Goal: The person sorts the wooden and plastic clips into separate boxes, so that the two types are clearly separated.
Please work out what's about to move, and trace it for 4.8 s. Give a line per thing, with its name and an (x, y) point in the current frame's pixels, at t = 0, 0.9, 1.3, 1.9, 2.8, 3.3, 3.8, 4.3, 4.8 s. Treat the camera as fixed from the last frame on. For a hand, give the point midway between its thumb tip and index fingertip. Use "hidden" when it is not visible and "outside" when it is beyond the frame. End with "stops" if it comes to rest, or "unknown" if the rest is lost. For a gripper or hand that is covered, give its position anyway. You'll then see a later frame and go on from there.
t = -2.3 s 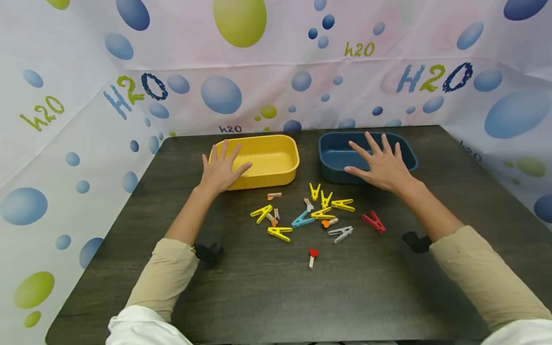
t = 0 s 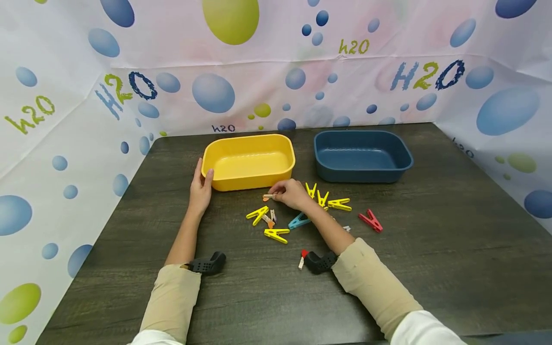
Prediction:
wooden clip with orange heart: (269, 196) (267, 193) (266, 191) (264, 178) (262, 158) stops
right hand: (270, 196) (268, 192) (268, 190) (266, 177) (264, 158) stops

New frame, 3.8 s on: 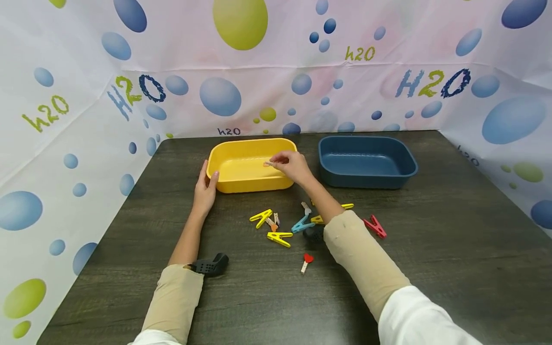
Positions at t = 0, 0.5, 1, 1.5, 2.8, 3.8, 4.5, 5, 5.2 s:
right hand: (272, 163) (272, 163) (272, 164) (272, 163) (270, 203) (274, 221) (274, 223) (276, 215) (277, 212)

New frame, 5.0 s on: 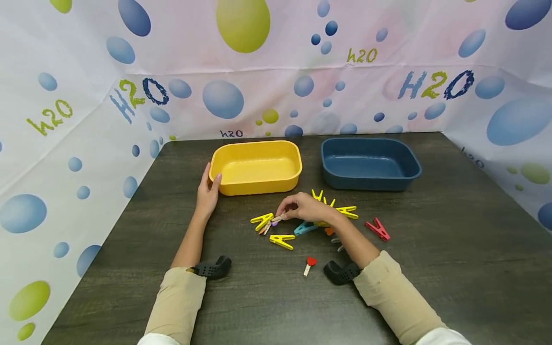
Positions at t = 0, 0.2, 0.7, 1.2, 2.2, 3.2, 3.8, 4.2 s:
wooden clip with purple heart: (277, 220) (277, 217) (280, 210) (279, 198) (262, 161) stops
right hand: (279, 218) (279, 215) (283, 208) (281, 198) (266, 161) stops

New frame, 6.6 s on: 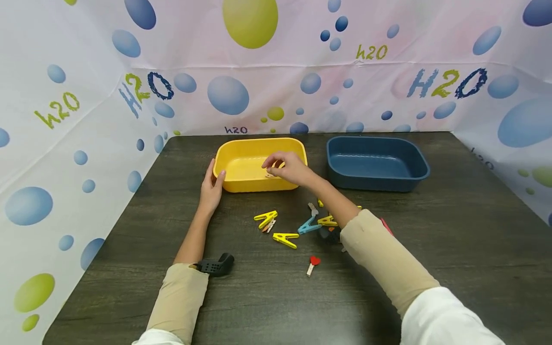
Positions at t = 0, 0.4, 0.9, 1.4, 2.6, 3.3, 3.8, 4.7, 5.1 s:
wooden clip with orange heart: (269, 226) (269, 226) (268, 227) (268, 226) (269, 214) (272, 183) (269, 162) stops
right hand: (265, 170) (263, 210) (270, 219) (270, 223) (272, 212) (275, 183) (273, 161) stops

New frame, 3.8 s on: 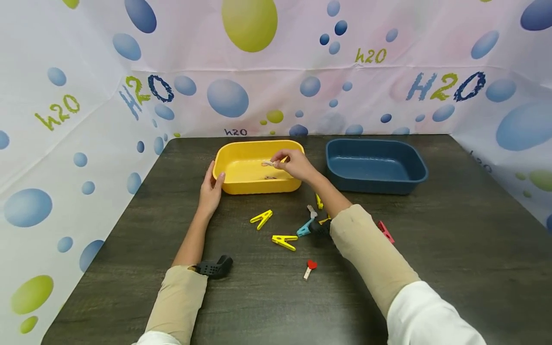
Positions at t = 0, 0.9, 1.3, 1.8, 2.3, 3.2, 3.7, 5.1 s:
wooden clip with orange heart: (268, 164) (271, 165) (272, 165) (271, 164) (272, 164) (271, 165) (271, 165) (280, 171)
right hand: (272, 164) (275, 164) (275, 164) (276, 163) (275, 164) (275, 164) (275, 164) (296, 190)

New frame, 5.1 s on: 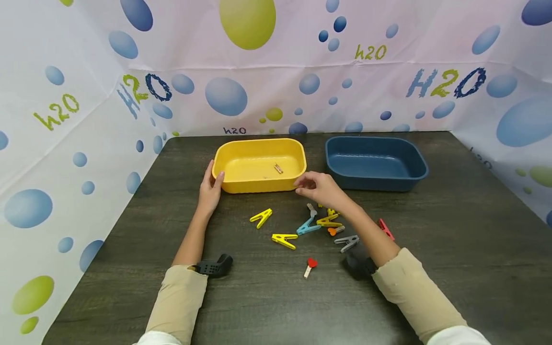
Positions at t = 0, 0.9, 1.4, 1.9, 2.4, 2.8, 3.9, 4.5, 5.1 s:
wooden clip with white heart: (311, 209) (304, 213) (302, 212) (301, 209) (295, 198) (287, 185) (273, 166) stops
right hand: (295, 189) (307, 210) (304, 214) (304, 211) (298, 200) (290, 186) (275, 168) stops

